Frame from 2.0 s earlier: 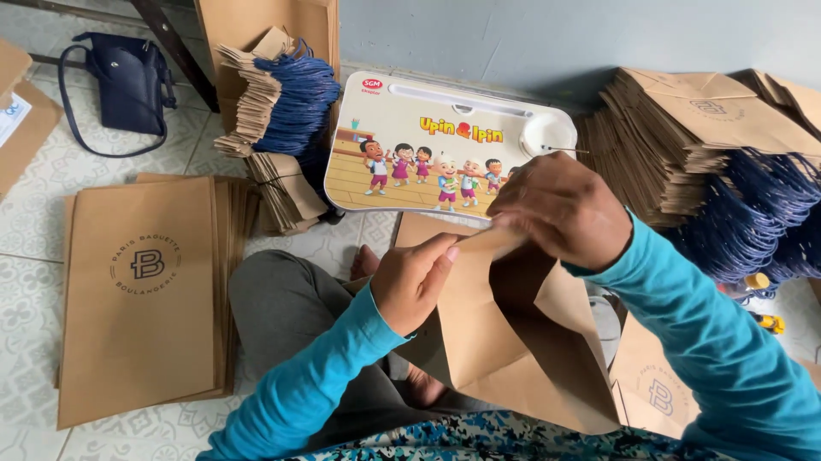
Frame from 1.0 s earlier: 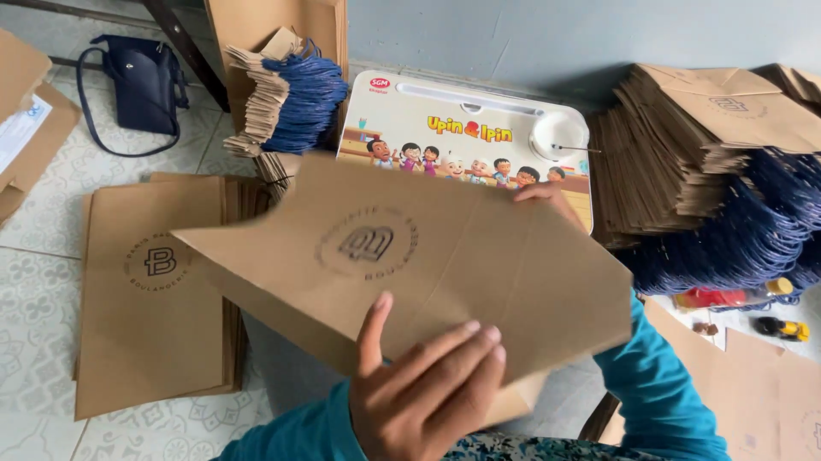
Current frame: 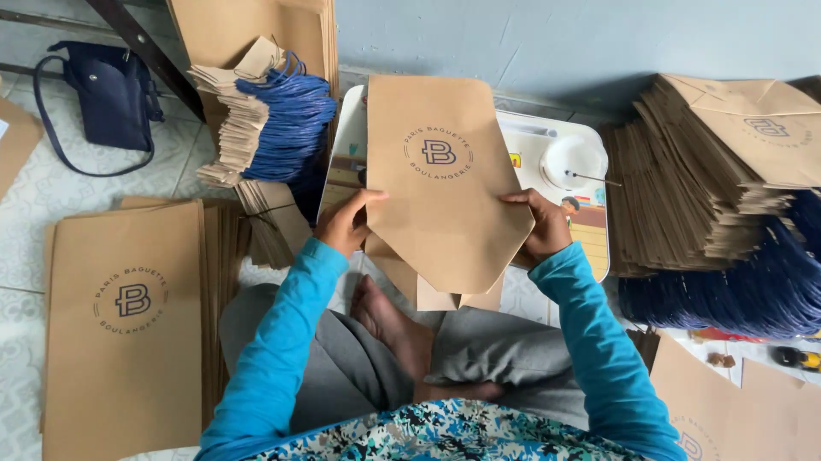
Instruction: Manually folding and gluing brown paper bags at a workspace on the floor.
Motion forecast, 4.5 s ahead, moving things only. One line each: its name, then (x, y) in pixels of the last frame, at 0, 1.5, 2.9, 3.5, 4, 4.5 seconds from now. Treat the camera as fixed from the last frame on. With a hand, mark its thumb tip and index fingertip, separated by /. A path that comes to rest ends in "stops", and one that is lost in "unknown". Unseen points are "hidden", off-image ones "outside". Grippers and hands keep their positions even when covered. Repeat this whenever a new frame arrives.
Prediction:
left hand: (376, 220)/(388, 191) (398, 196)/(371, 201) (383, 203)/(369, 162) (415, 211)/(402, 175) (425, 194)/(422, 159) (423, 202)/(406, 159)
right hand: (503, 224)/(502, 193) (493, 200)/(505, 175) (500, 201)/(504, 178) (459, 214)/(463, 176) (518, 230)/(514, 218) (459, 294)/(455, 257)

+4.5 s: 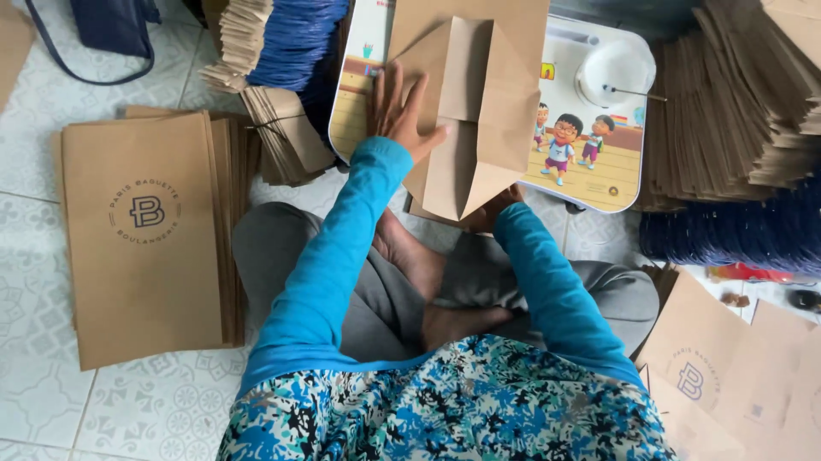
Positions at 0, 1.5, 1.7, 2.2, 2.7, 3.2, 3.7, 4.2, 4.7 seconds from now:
rectangular brown cardboard insert: (449, 218) (465, 133) (465, 136) (464, 138) (473, 144) (473, 144) (467, 134) (473, 142) (454, 141)
left hand: (442, 124)/(425, 72) (440, 128)/(428, 88) (443, 133)/(425, 94) (441, 139)/(425, 92) (451, 139)/(433, 101) (448, 140)/(449, 109) (447, 145)/(454, 117) (467, 159)/(487, 137) (449, 143)/(448, 108)
right hand: (474, 226)/(471, 188) (454, 176)/(442, 119) (457, 178)/(445, 124) (455, 180)/(444, 127) (511, 157)/(517, 119) (532, 156)/(537, 136) (490, 138)/(484, 113) (558, 144)/(577, 88) (493, 149)/(499, 115)

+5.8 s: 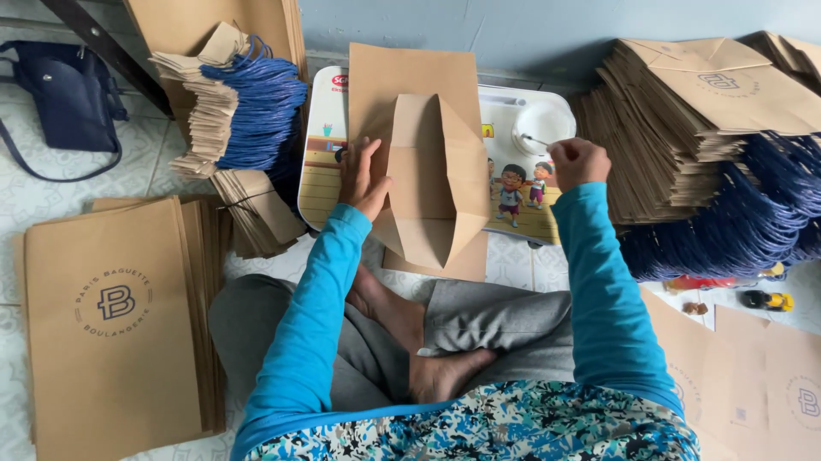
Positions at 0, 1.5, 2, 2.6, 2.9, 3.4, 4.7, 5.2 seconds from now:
thin glue applicator stick: (540, 142) (437, 159) (425, 160) (424, 154) (423, 152) (422, 150) (551, 149) (551, 149)
left hand: (390, 178)/(380, 138) (388, 169)/(380, 132) (397, 181)/(385, 144) stops
right hand: (556, 147)/(556, 149) (442, 159)/(441, 161) (436, 160)/(435, 157) (438, 169)/(440, 167) (425, 151)/(427, 146) (424, 150)/(426, 152) (435, 165)/(439, 135) (452, 126)/(449, 94)

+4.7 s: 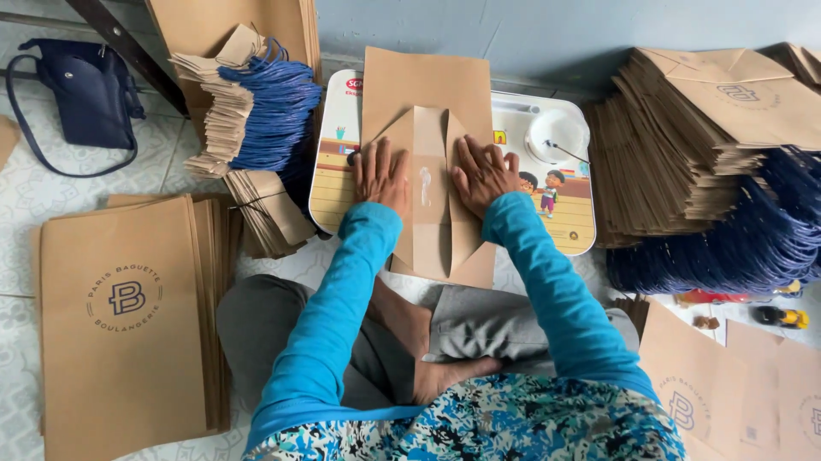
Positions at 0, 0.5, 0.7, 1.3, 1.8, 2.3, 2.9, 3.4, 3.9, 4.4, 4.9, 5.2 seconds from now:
thin glue applicator stick: (570, 154) (570, 154) (561, 150) (556, 158) (478, 123) (418, 125) (403, 132) (436, 122) (426, 119) (469, 116) (487, 137) (472, 128)
left hand: (404, 178)/(404, 153) (406, 180)/(406, 153) (407, 178)/(405, 152) (408, 177)/(404, 156) (411, 176)/(407, 158) (410, 177)/(410, 172) (410, 180)/(410, 171) stops
right hand: (454, 169)/(458, 139) (471, 130)/(469, 98) (565, 144)/(566, 137) (566, 162)/(567, 161) (498, 125)/(501, 121) (436, 125)/(436, 127) (421, 134)/(422, 136) (455, 122)/(455, 124) (443, 122)/(440, 122) (486, 121)/(484, 118) (500, 139)/(499, 136) (486, 131)/(484, 127)

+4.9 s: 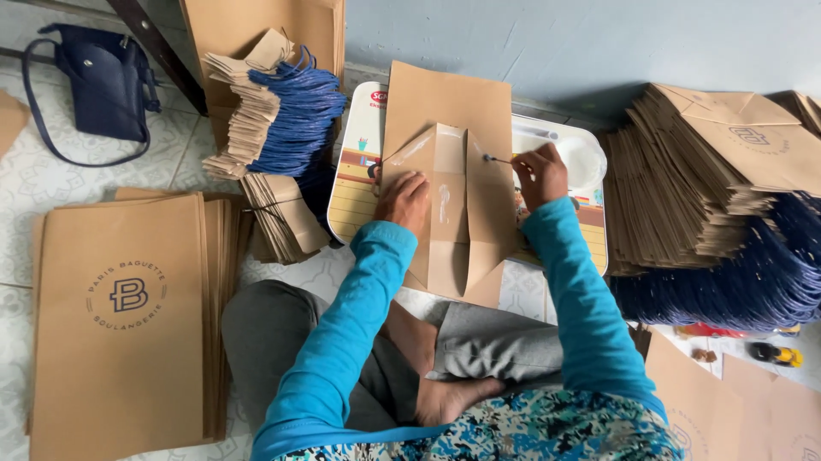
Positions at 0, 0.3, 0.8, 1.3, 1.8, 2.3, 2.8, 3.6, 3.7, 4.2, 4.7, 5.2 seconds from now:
brown paper bag with logo: (449, 175) (446, 177) (446, 176) (446, 177) (446, 173) (446, 173) (435, 161) stops
thin glue applicator stick: (504, 161) (489, 151) (490, 152) (519, 179) (500, 165) (578, 166) (574, 178) (516, 232) (521, 229) (518, 231) (511, 241) (479, 269)
left hand: (426, 190)/(426, 183) (426, 190)/(425, 182) (425, 188)/(426, 180) (426, 189)/(427, 180) (423, 186)/(424, 177) (424, 186)/(426, 177) (417, 182)/(418, 173) (418, 182)/(417, 164) stops
right hand: (515, 163)/(513, 161) (500, 154)/(500, 151) (503, 157)/(501, 152) (529, 178)/(527, 178) (510, 166)/(510, 165) (591, 169)/(590, 168) (587, 182)/(588, 180) (532, 240)/(532, 236) (535, 238)/(536, 234) (535, 240)/(531, 237) (528, 249)/(523, 246) (496, 275)/(492, 271)

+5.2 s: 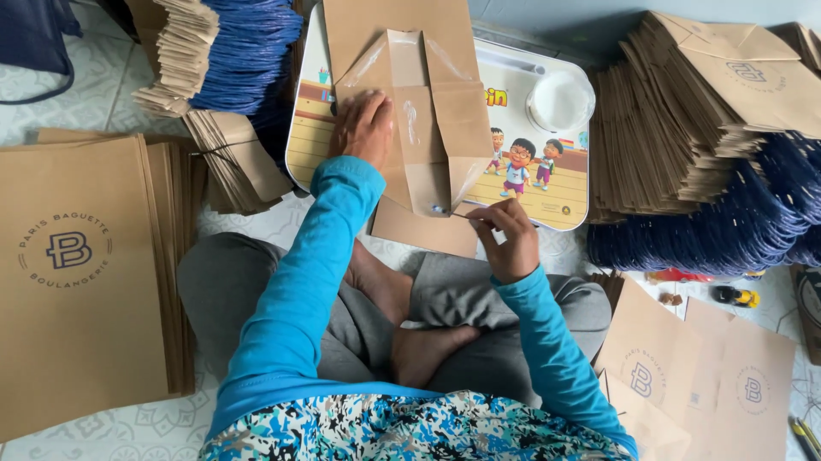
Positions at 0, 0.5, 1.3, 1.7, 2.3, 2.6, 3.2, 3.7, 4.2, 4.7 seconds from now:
brown paper bag with logo: (408, 96) (407, 99) (413, 100) (413, 98) (415, 103) (414, 99) (413, 96) (419, 101) (418, 107) (419, 119)
thin glue applicator stick: (455, 215) (432, 225) (405, 191) (386, 174) (404, 187) (414, 194) (423, 193) (569, 109) (587, 121) (587, 121)
left hand: (393, 120)/(388, 101) (391, 117)/(386, 99) (387, 111)/(394, 109) (389, 110)/(393, 110) (391, 112)/(393, 109) (391, 113)/(393, 109) (390, 113)/(394, 110) (386, 119)/(390, 109) (368, 103)/(359, 73) (364, 124)/(388, 111)
right hand: (473, 221)/(469, 217) (450, 231)/(444, 227) (424, 190)/(422, 188) (405, 170)/(399, 171) (418, 183)/(417, 184) (431, 191)/(430, 195) (442, 185)/(435, 183) (553, 94)/(561, 71) (473, 110)/(475, 85) (478, 130)/(459, 115)

